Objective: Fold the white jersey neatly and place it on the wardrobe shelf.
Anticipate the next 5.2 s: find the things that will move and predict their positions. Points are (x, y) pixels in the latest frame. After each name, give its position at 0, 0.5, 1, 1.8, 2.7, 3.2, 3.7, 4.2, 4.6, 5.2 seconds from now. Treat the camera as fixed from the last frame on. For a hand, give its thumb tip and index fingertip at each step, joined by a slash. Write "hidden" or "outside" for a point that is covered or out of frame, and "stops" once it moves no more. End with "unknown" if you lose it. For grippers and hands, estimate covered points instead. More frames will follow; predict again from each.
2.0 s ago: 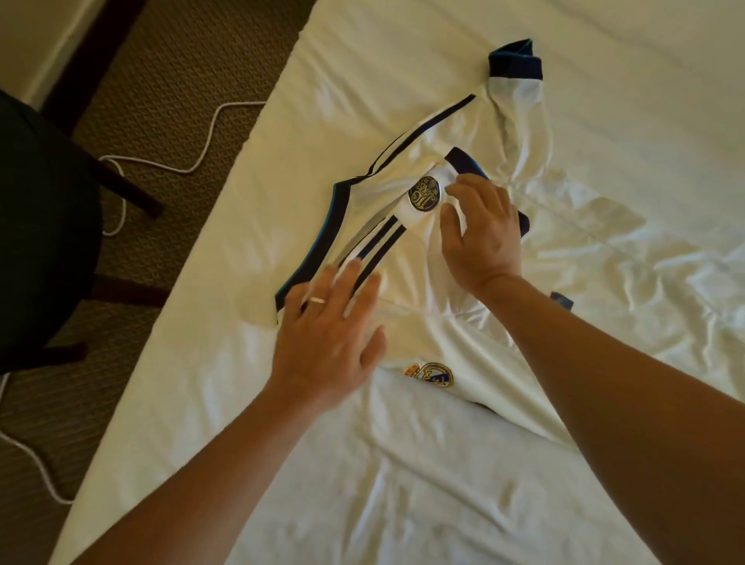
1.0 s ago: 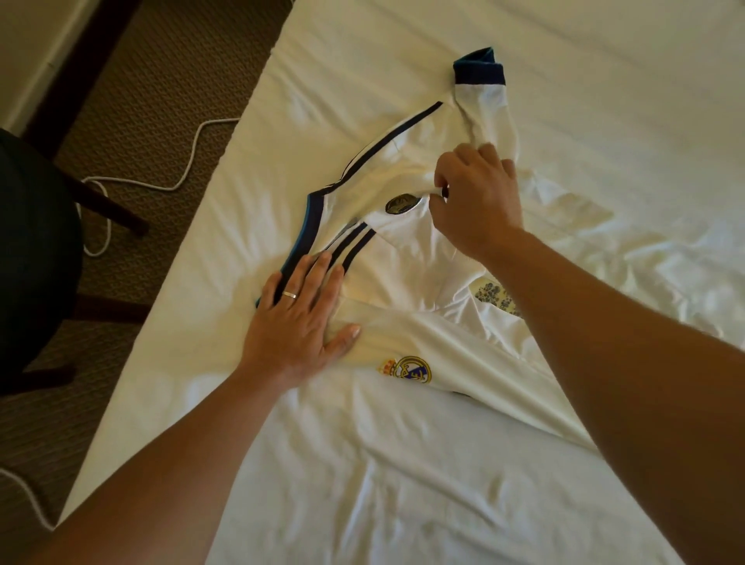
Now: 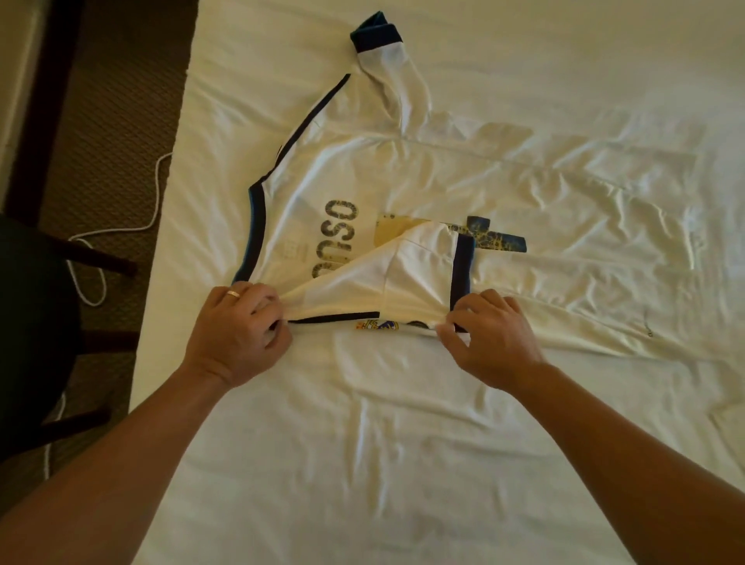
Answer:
white soccer jersey with navy trim: (466, 227) (454, 233) (474, 232) (462, 216) (465, 230) (475, 232) (481, 338) (497, 359) (492, 349) (498, 345)
left hand: (281, 311)/(274, 308) (360, 313)/(359, 268) (404, 350)/(402, 293) (278, 292)/(277, 300) (364, 334)/(364, 291) (342, 336)/(378, 295) (326, 467)/(389, 416) (481, 450)/(412, 419) (475, 262)/(472, 239) (451, 234)/(448, 219)
right hand: (442, 323)/(451, 326) (395, 305)/(413, 255) (525, 366)/(528, 314) (406, 244)/(393, 240) (420, 326)/(416, 274) (652, 363)/(637, 330) (697, 495)/(670, 454) (686, 441)/(679, 445) (662, 279)/(651, 270) (653, 269)/(658, 253)

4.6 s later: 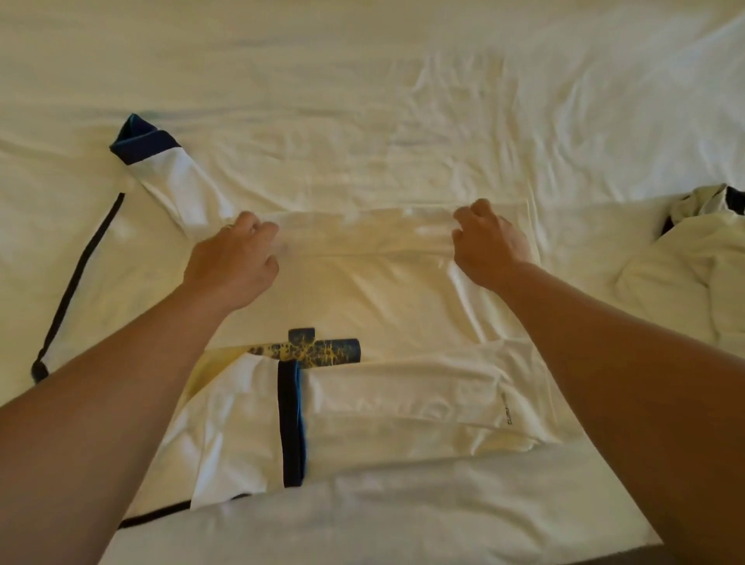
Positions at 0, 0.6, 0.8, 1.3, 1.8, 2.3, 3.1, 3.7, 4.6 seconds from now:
white soccer jersey with navy trim: (303, 338) (320, 330) (312, 342) (300, 396) (308, 391) (324, 393) (264, 383) (189, 421) (216, 438)
left hand: (270, 253)/(269, 229) (253, 228)/(248, 213) (226, 244)/(229, 240) (230, 389)/(226, 390) (283, 393)/(258, 398) (351, 379)/(331, 322) (112, 410)/(89, 377) (42, 396)/(103, 420) (73, 492)/(110, 481)
right hand: (464, 228)/(460, 220) (468, 217)/(472, 199) (503, 238)/(493, 225) (559, 360)/(541, 346) (533, 359)/(533, 354) (475, 340)/(486, 298) (222, 292)/(234, 279) (168, 456)/(153, 451) (190, 466)/(198, 458)

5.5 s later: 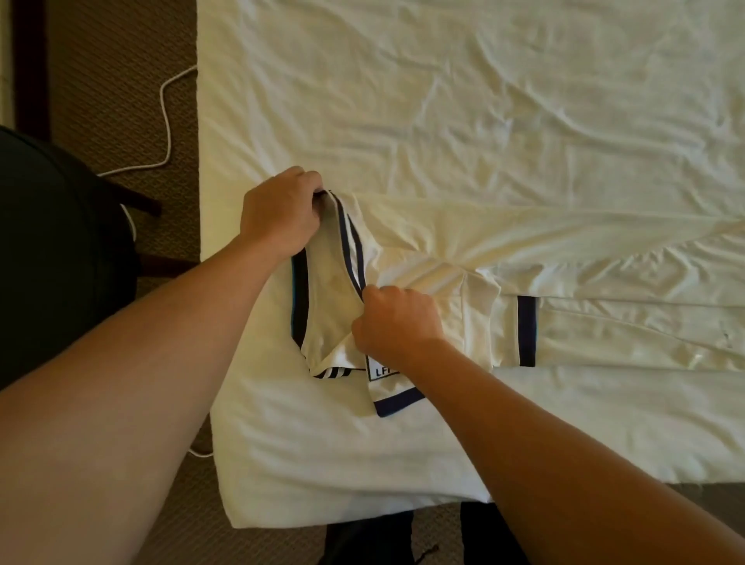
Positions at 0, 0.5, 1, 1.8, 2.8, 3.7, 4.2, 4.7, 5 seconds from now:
white soccer jersey with navy trim: (506, 291) (506, 290) (510, 287) (552, 295) (536, 283) (540, 286) (541, 286) (560, 289) (581, 289)
left hand: (313, 198)/(315, 194) (380, 259)/(365, 208) (378, 260)/(363, 204) (390, 225)/(365, 231) (373, 192)/(356, 180) (508, 290)/(501, 254) (732, 389)/(725, 351) outside outside
right hand: (369, 308)/(377, 314) (406, 282)/(424, 234) (372, 369)/(401, 377) (524, 249)/(537, 244) (523, 198)/(524, 189) (571, 244)/(573, 218) outside outside outside

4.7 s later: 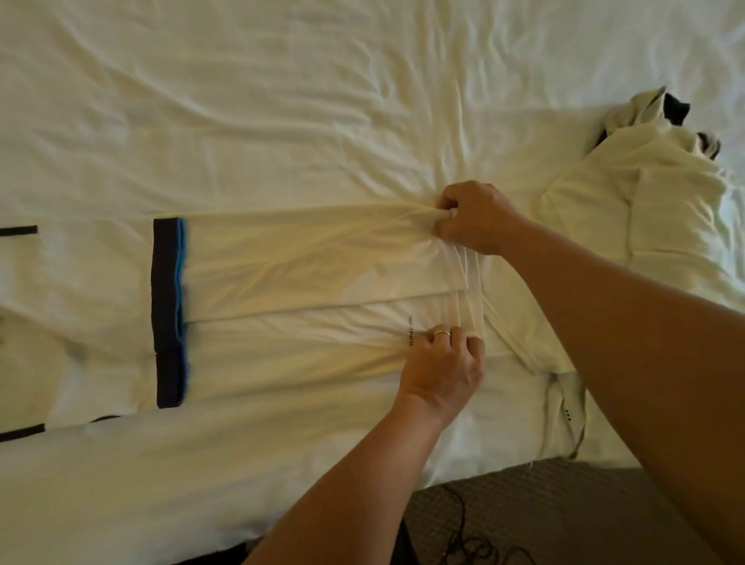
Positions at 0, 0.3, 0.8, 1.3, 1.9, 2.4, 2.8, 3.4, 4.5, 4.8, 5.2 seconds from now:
white soccer jersey with navy trim: (221, 305) (199, 309) (15, 338) outside outside (30, 327) (9, 332) (36, 326) outside (12, 371) (52, 369)
left hand: (454, 368)/(453, 365) (445, 350)/(444, 358) (188, 387)/(181, 387) outside outside outside (30, 375)/outside outside outside outside/(3, 480) outside
right hand: (440, 224)/(440, 220) (432, 217)/(435, 212) (193, 197)/(206, 192) outside outside (70, 292)/(86, 234) (57, 357)/(83, 288) (124, 258)/(109, 199) (142, 357)/(131, 337) (123, 431)/(154, 412) (89, 248)/(112, 233)

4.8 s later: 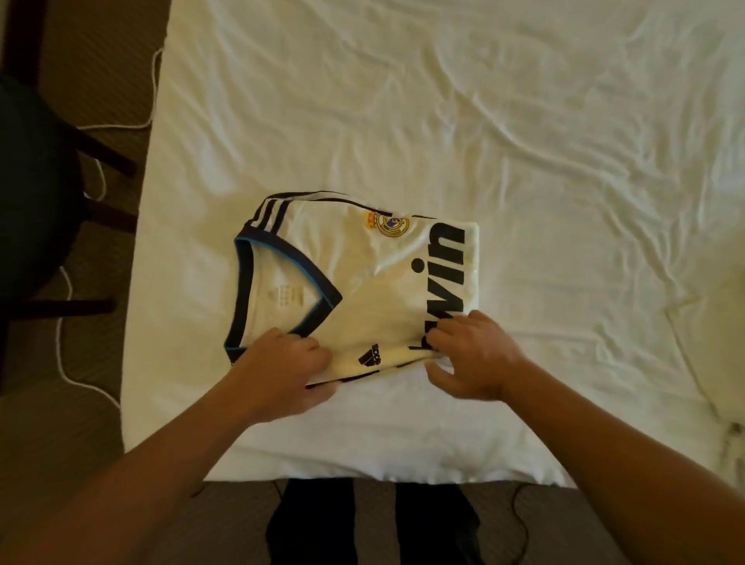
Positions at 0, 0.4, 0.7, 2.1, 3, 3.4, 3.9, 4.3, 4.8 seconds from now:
left hand: (333, 375)/(316, 370) (352, 215)/(344, 200) (332, 202)/(325, 219) (290, 267)/(291, 272) unknown
right hand: (425, 361)/(434, 354) (425, 217)/(425, 210) (426, 213)/(424, 222) (455, 271)/(455, 274) unknown

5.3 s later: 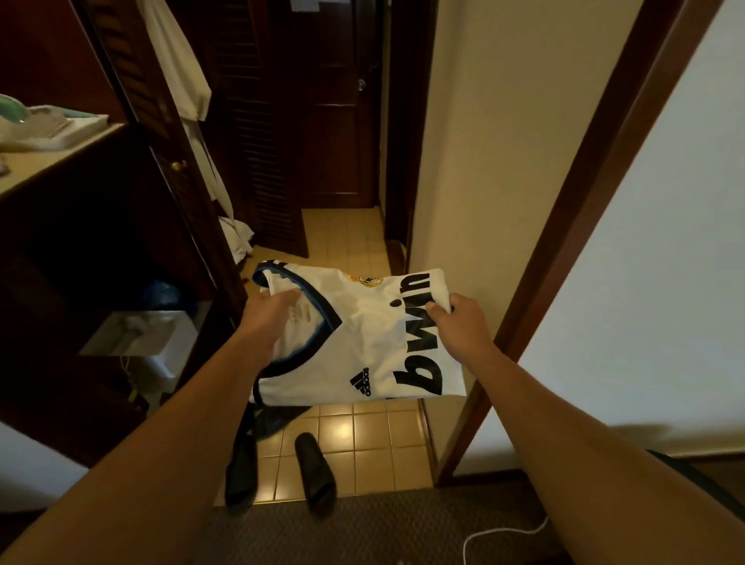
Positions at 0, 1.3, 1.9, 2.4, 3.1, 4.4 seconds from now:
white soccer jersey with navy trim: (356, 335) (331, 180) (301, 158) (263, 130) (232, 129) (170, 221)
left hand: (297, 289)/(291, 293) (298, 157)/(287, 163) (267, 138)/(263, 146) (235, 111)/(237, 121) (209, 126)/(202, 124) (152, 221)/(144, 216)
right hand: (430, 301)/(429, 305) (359, 153)/(358, 152) (322, 135)/(319, 135) (282, 113)/(278, 110) (240, 112)/(235, 111) (169, 204)/(163, 204)

